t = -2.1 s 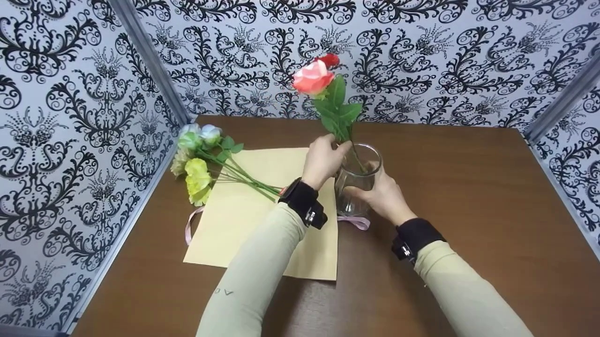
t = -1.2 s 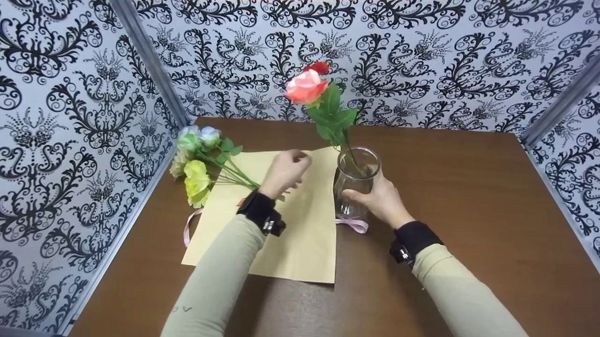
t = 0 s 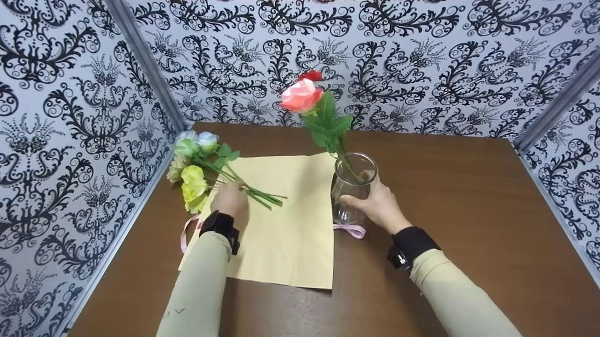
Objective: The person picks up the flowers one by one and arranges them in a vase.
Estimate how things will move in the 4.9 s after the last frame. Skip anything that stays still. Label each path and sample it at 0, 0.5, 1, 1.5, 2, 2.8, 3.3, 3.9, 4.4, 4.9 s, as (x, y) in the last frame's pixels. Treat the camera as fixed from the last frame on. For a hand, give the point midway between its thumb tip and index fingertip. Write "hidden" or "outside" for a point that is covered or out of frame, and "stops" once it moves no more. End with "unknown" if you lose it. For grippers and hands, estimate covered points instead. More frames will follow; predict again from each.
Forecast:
green and white rose: (187, 149) (186, 149) (186, 154) (186, 150) (208, 136) (230, 134) (225, 126) (208, 116) (187, 103) (184, 98)
left hand: (245, 189) (246, 194) (241, 200) (242, 198) (266, 195) (283, 203) (293, 194) (298, 177) (298, 161) (302, 152)

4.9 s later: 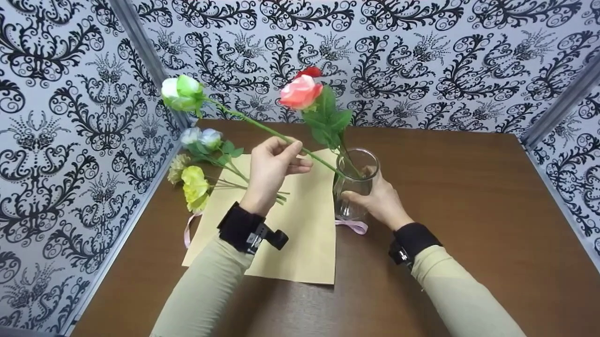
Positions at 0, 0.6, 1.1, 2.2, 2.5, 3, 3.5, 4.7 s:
pink rose: (301, 93) (301, 93) (301, 93) (301, 93) (301, 93) (302, 93) (318, 86) (345, 85)
red carnation: (310, 72) (310, 72) (310, 72) (310, 72) (310, 72) (312, 72) (331, 67) (368, 67)
green and white rose: (184, 94) (208, 73) (250, 62) (272, 85) (269, 89) (273, 93) (289, 86) (311, 90)
left hand: (303, 147) (322, 143) (336, 154) (340, 157) (332, 156) (334, 153) (340, 152) (340, 151)

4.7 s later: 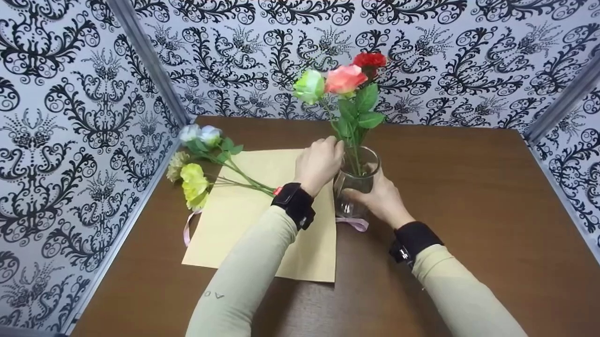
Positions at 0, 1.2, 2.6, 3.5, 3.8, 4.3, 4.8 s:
cream gerbera daisy: (177, 166) (177, 166) (174, 171) (175, 169) (189, 156) (194, 155) (198, 153)
left hand: (340, 148) (266, 164) (235, 186) (230, 188) (229, 184) stops

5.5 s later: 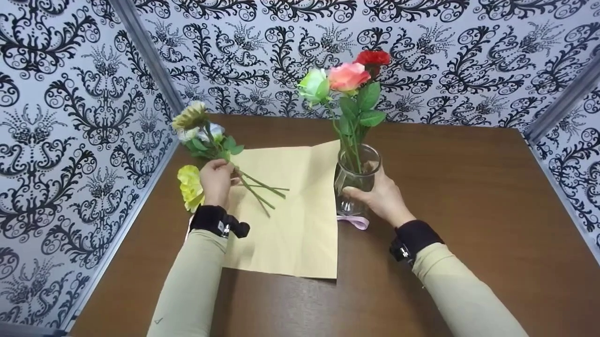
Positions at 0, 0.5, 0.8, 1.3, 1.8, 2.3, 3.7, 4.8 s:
cream gerbera daisy: (189, 117) (186, 103) (191, 92) (181, 73) (179, 61) (204, 50) (301, 65) (313, 102)
left hand: (232, 164) (248, 150) (260, 141) (266, 127) (273, 121) (291, 116) (335, 139) (341, 159)

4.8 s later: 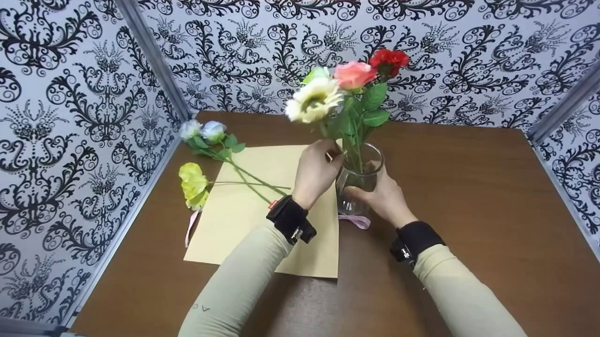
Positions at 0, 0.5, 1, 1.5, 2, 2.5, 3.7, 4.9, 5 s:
pink rose: (355, 76) (355, 76) (355, 76) (366, 76) (386, 78) (390, 81) stops
red carnation: (389, 61) (389, 61) (389, 61) (399, 63) (423, 71) (430, 75) stops
green and white rose: (317, 75) (317, 75) (317, 75) (334, 73) (356, 69) stops
cream gerbera daisy: (315, 100) (312, 105) (313, 100) (324, 95) (339, 88) (329, 95) stops
left hand: (343, 159) (342, 156) (340, 156) (344, 151) (351, 150) (347, 151) (268, 154) (234, 181) (234, 184)

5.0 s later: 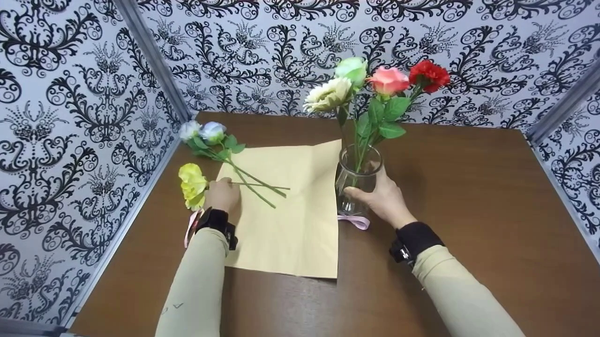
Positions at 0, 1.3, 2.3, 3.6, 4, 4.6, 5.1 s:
yellow flower: (193, 186) (186, 187) (187, 166) (202, 139) (206, 128) (226, 102) (232, 95)
left hand: (234, 184) (221, 190) (217, 179) (225, 162) (232, 152) (252, 138) (260, 131)

